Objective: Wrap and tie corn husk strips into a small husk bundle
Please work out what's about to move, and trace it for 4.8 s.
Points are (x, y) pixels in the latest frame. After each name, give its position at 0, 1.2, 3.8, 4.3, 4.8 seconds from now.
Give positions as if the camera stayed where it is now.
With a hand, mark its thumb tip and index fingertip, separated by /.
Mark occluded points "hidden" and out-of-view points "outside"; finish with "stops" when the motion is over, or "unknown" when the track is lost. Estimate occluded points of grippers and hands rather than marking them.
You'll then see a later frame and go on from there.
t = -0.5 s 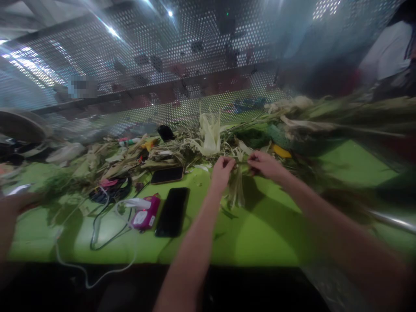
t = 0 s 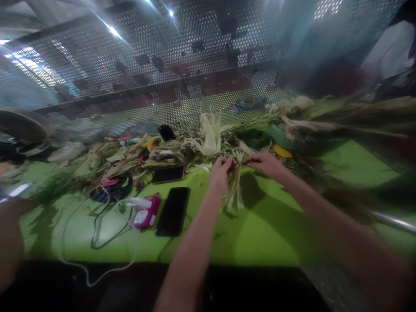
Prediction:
small bundle of pale corn husk strips: (235, 178) (236, 177) (241, 176) (242, 175) (247, 176)
broad pointed corn husk piece: (244, 151) (246, 151) (251, 156) (251, 155) (255, 156)
left hand: (233, 157)/(228, 163) (243, 164)/(239, 163) (237, 158)/(233, 159) (239, 159)/(234, 159) (244, 161)/(239, 161)

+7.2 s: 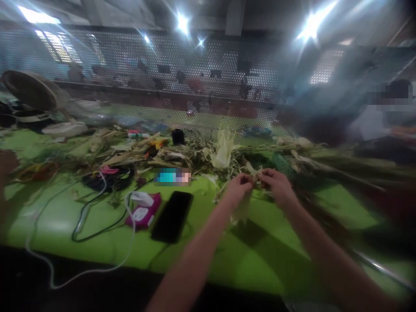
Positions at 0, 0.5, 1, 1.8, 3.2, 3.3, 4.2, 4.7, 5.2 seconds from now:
small bundle of pale corn husk strips: (246, 196) (245, 197) (227, 176) (210, 149) (270, 175) (269, 175) (258, 181) (264, 181) (261, 193)
broad pointed corn husk piece: (257, 175) (264, 179) (257, 176) (265, 172) stops
left hand: (253, 187)/(252, 183) (252, 184)/(248, 181) (233, 168)/(227, 162) (212, 159)/(215, 159) (267, 190)/(264, 193) (264, 186)/(260, 192) (249, 187)/(249, 189) (255, 196)/(257, 195) (259, 196)/(256, 198)
right hand: (257, 175)/(259, 178) (279, 168)/(278, 167) (255, 187)/(254, 185) (227, 202)/(220, 193) (273, 177)/(272, 177) (273, 178)/(271, 177) (277, 182)/(273, 173) (269, 179)/(268, 183) (262, 195)/(257, 194)

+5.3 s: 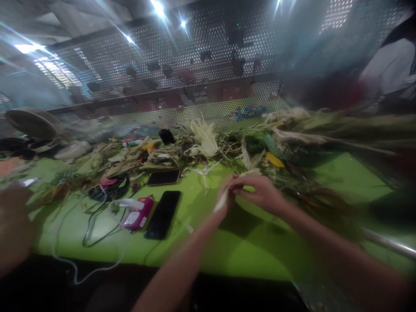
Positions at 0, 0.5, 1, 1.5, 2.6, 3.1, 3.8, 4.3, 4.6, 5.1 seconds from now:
small bundle of pale corn husk strips: (231, 188) (238, 171) (239, 173) (242, 174) (247, 174) (244, 176) (238, 174) (235, 180) (236, 185) (239, 176)
left hand: (240, 180)/(239, 184) (238, 177)/(240, 179) (238, 176)/(240, 180) (242, 179)/(240, 179) (246, 189)/(243, 186) (240, 184)/(245, 188) (235, 177)/(236, 184) (236, 178)/(237, 186) unknown
right hand: (236, 191)/(231, 188) (244, 171)/(245, 172) (246, 173)/(247, 172) (247, 170)/(250, 172) (244, 170)/(249, 172) (250, 171)/(248, 169) (249, 173)/(249, 169) (243, 186)/(239, 185) (245, 190)/(236, 189) (248, 174)/(248, 175)

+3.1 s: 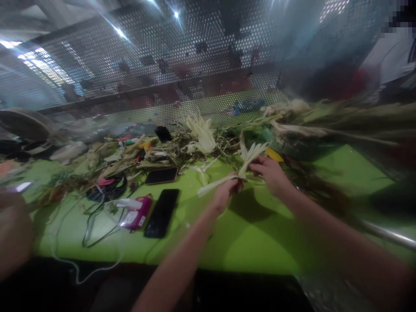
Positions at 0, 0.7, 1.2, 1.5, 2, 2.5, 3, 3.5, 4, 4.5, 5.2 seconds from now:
small bundle of pale corn husk strips: (242, 172) (236, 171) (234, 176) (234, 181) (238, 172) (235, 180) (234, 174) (233, 176) (234, 169) (237, 168) (244, 165)
left hand: (238, 180)/(243, 184) (233, 173)/(235, 181) (234, 175)/(235, 182) unknown
right hand: (248, 167)/(246, 165) (247, 168)/(247, 165) (241, 182)/(237, 181) (243, 186)/(235, 186) (247, 170)/(246, 170) (242, 180)/(237, 179) (245, 170)/(247, 166) (243, 177)/(238, 175) (241, 181)/(236, 181) (237, 189)/(230, 192) (245, 167)/(247, 168)

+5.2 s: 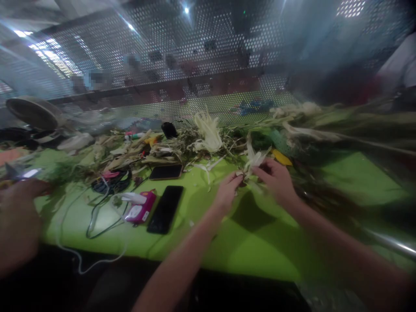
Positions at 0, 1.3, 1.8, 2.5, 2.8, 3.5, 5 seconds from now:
small bundle of pale corn husk strips: (252, 166) (250, 168) (250, 170) (242, 174) (246, 173) (240, 169) (245, 175)
left hand: (242, 176)/(245, 177) (238, 176)/(244, 179) (252, 180)/(246, 182) (239, 175)/(239, 178) (248, 177)/(248, 174) (238, 172)/(238, 176) (240, 183)/(238, 178)
right hand: (253, 168)/(254, 169) (251, 171)/(254, 175) (250, 172)/(252, 176) (247, 181)/(246, 175) (255, 166)/(246, 166) (246, 175)/(247, 176) (247, 174)/(247, 176)

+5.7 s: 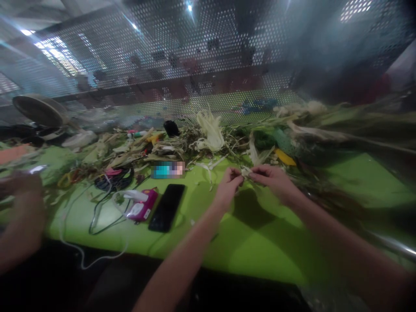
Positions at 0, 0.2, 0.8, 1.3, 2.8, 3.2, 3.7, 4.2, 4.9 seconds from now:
right hand: (248, 175)/(247, 176) (248, 176)/(247, 178) (249, 173)/(252, 172) (249, 180)/(247, 177) (251, 178)/(249, 177) (254, 178)/(253, 180) (253, 176)/(250, 176) (247, 184)/(243, 183) (257, 168)/(257, 167)

